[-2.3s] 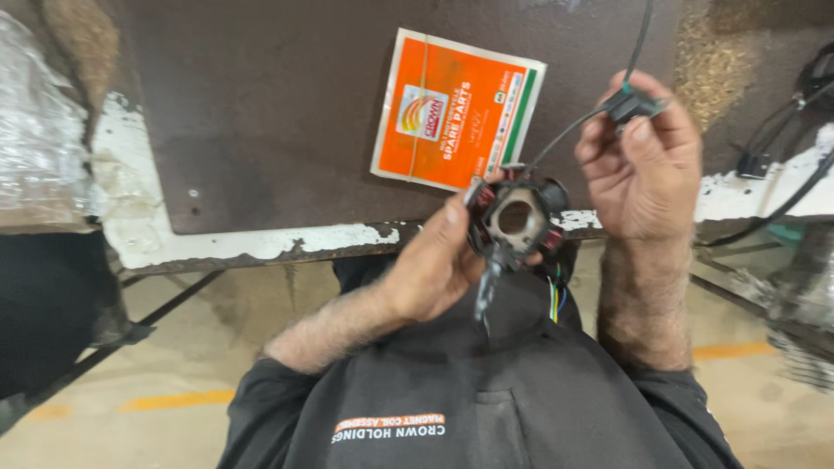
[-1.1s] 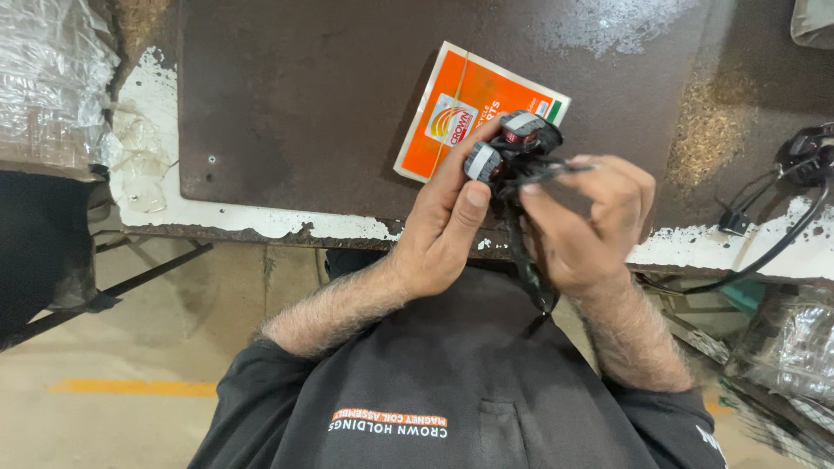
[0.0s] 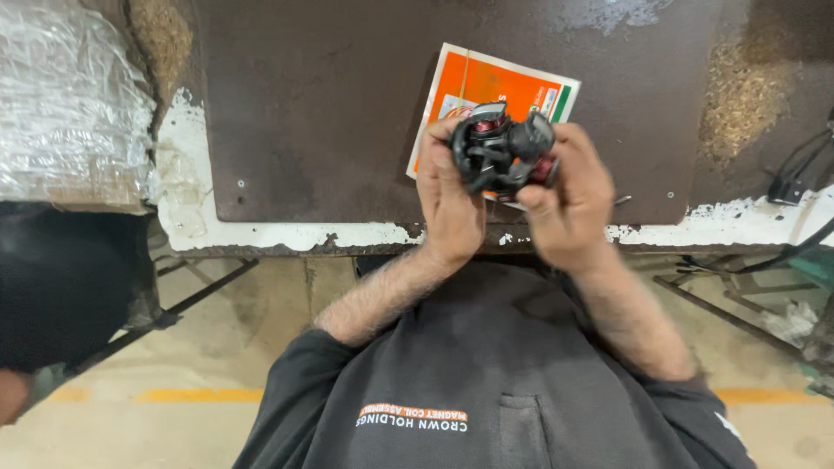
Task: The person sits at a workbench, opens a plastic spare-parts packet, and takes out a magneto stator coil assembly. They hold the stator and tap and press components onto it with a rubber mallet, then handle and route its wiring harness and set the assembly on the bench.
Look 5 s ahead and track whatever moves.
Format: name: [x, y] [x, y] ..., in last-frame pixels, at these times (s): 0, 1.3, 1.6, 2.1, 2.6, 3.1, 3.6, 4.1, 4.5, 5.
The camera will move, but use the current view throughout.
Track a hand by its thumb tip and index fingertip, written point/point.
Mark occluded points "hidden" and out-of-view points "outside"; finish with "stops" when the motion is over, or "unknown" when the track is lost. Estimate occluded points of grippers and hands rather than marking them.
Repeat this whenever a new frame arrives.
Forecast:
black stator coil with wiring harness: [503, 152] [546, 129] [547, 115] [606, 120] [599, 140] [608, 134] [574, 119] [571, 135] [560, 129] [533, 99]
orange plastic spare-parts packet: hidden hidden hidden hidden [490, 118] [459, 98] [492, 113] [497, 117] [491, 136] [495, 120]
left hand: [443, 144]/[479, 123] [570, 132]/[511, 11] [541, 84]/[514, 15] [598, 171]/[550, 64] [536, 180]/[538, 157] [445, 116]/[449, 136] [522, 135]/[516, 133] [550, 150]/[527, 147] [543, 82]/[536, 74] [521, 34]/[518, 35]
right hand: [518, 185]/[528, 137] [550, 167]/[627, 66] [562, 149]/[627, 58] [642, 117]/[665, 81] [613, 133]/[632, 111] [624, 129]/[643, 105] [588, 114]/[613, 87] [564, 115]/[587, 44] [554, 124]/[613, 40] [488, 151]/[542, 38]

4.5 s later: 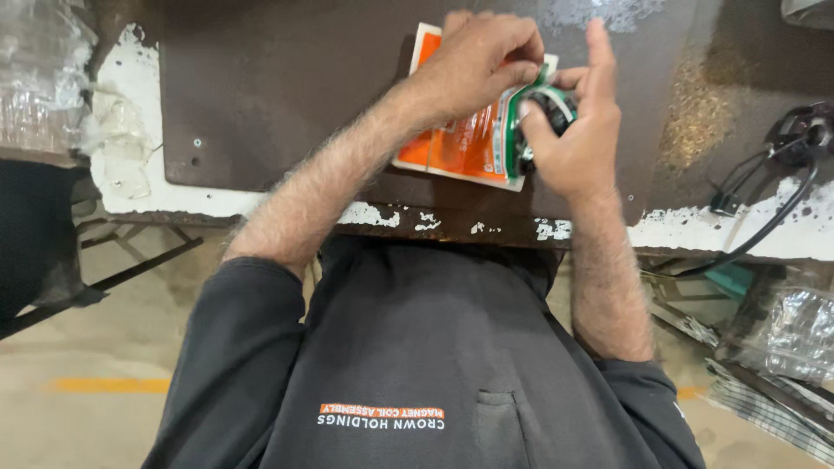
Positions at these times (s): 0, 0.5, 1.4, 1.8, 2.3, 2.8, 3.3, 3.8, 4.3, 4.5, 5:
black stator coil with wiring harness: [545, 120] [525, 85] [560, 169] [541, 178] hidden hidden hidden hidden hidden hidden hidden
black stator coil with wiring harness: [799, 137] [799, 137] [799, 137] [799, 137] [799, 137] [799, 137] [794, 127] [687, 95] [601, 238] [601, 254] [556, 226]
orange plastic spare-parts packet: [477, 120] [484, 103] [525, 187] [528, 197] [614, 156] hidden hidden hidden hidden hidden hidden
left hand: [533, 71]/[527, 62] [518, 18]/[515, 19] [520, 142]/[525, 130] [504, 153]/[499, 151] [450, 140]/[444, 103] [386, 153]/[372, 124] [437, 194]/[437, 159] [630, 171]/[629, 141] [540, 202]/[598, 168] [545, 209]/[603, 186] [533, 188]/[581, 211]
right hand: [539, 115]/[602, 37] [477, 132]/[538, 25] [565, 186]/[595, 153] [533, 190]/[519, 162] [636, 114]/[646, 103] outside [773, 173]/outside outside [649, 146]/[601, 101] [543, 140]/[470, 146] [614, 104]/[644, 91]

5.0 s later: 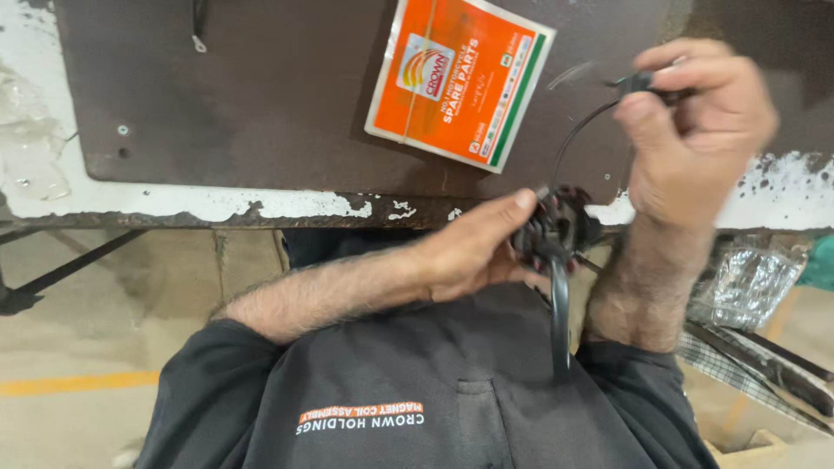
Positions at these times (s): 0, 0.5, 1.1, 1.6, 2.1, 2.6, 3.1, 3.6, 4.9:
black stator coil with wiring harness: [554, 228] [540, 139] [509, 120] [446, 83] [464, 181] [513, 129] [503, 172] [542, 84] [589, 106]
left hand: [530, 189]/[577, 208] [474, 120]/[534, 85] [463, 159]/[490, 83] [430, 107]/[432, 47] [423, 121]/[469, 132] [464, 192]/[429, 55] [522, 206]/[517, 81] [537, 76]/outside [492, 117]/[481, 110]
right hand: [625, 101]/[657, 87] [727, 161]/[770, 140] [511, 159]/[519, 164] [492, 228]/[524, 200] [500, 119]/[490, 100] [519, 154]/[535, 108] [558, 168]/[548, 73] [538, 136]/[631, 71] [630, 97]/[634, 78]

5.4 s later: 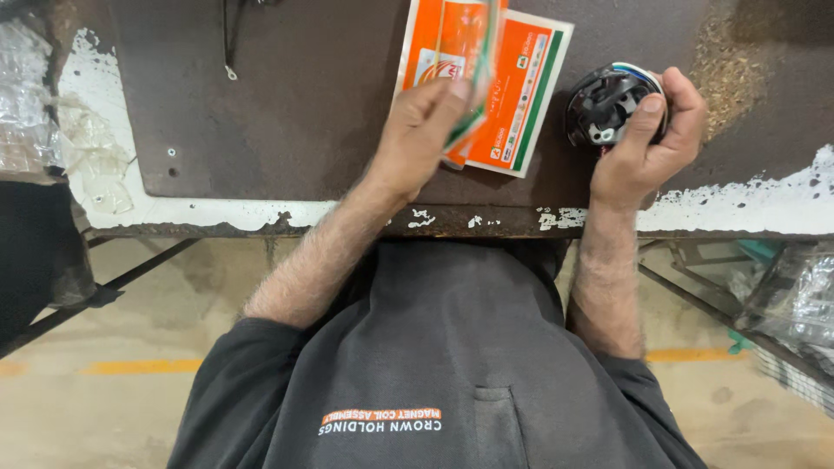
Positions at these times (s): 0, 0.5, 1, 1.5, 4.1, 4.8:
black stator coil with wiring harness: [615, 108] [560, 123] [556, 111] hidden hidden hidden
rubber-banded stack of orange packets: [480, 83] [480, 83] [480, 83] [480, 83] [473, 86] [224, 146]
orange plastic spare-parts packet: [463, 76] [479, 91] [490, 119] [491, 107] hidden hidden
left hand: [465, 90]/[470, 118] [511, 112]/[494, 116] [528, 69]/[525, 32] [527, 29]/[524, 31] [416, 114]/[392, 69] [157, 153]/[78, 110]
right hand: [660, 97]/[665, 78] [579, 82]/[585, 64] [560, 77]/[616, 7] [520, 106]/outside [527, 126]/[558, 68] outside

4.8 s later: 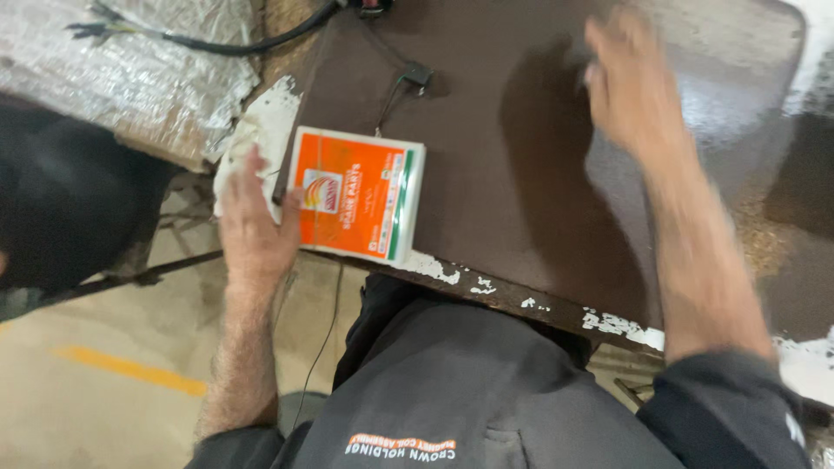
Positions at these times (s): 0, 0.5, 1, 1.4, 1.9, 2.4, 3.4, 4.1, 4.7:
black stator coil with wiring harness: [369, 5] outside [438, 66] [605, 148] [594, 148] [590, 186] [584, 255] [576, 249] [608, 224]
black brush with cream taped handle: hidden outside [772, 187] [764, 325] [740, 300] [766, 343] [617, 278] [619, 248] [731, 323]
left hand: [300, 186]/[266, 141] [309, 17]/[292, 15] [541, 92]/[542, 91] [517, 177]/[517, 171] [584, 166]/[589, 161] unknown
right hand: [599, 67]/[591, 25] outside [813, 192]/[805, 175] [782, 344]/[786, 320] [748, 323]/[758, 303] [777, 357]/[788, 336] [596, 282]/[617, 260] [597, 261]/[615, 239] [700, 323]/[759, 311]

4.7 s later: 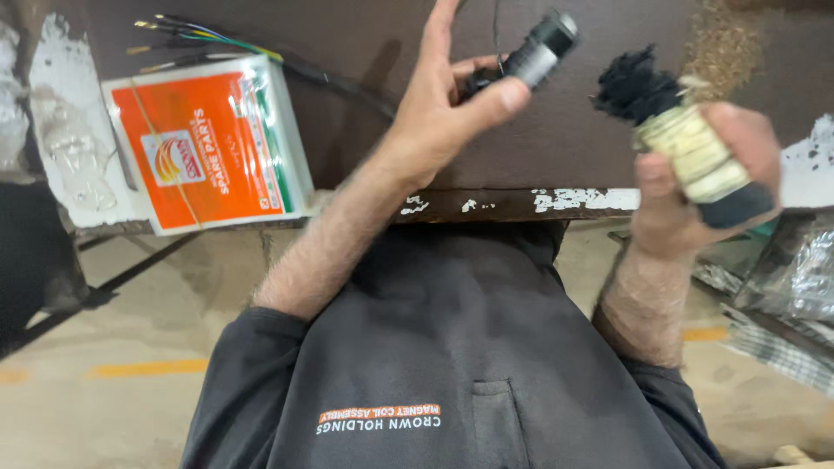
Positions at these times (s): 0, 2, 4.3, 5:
black stator coil with wiring harness: [524, 63] hidden outside [560, 114]
black brush with cream taped handle: [685, 141] [637, 128] hidden hidden
left hand: [517, 102]/outside [446, 190]/[436, 117] [500, 171]/[511, 111] [505, 118]/[537, 73]
right hand: [649, 153]/[717, 114] [629, 136]/[664, 114] unknown

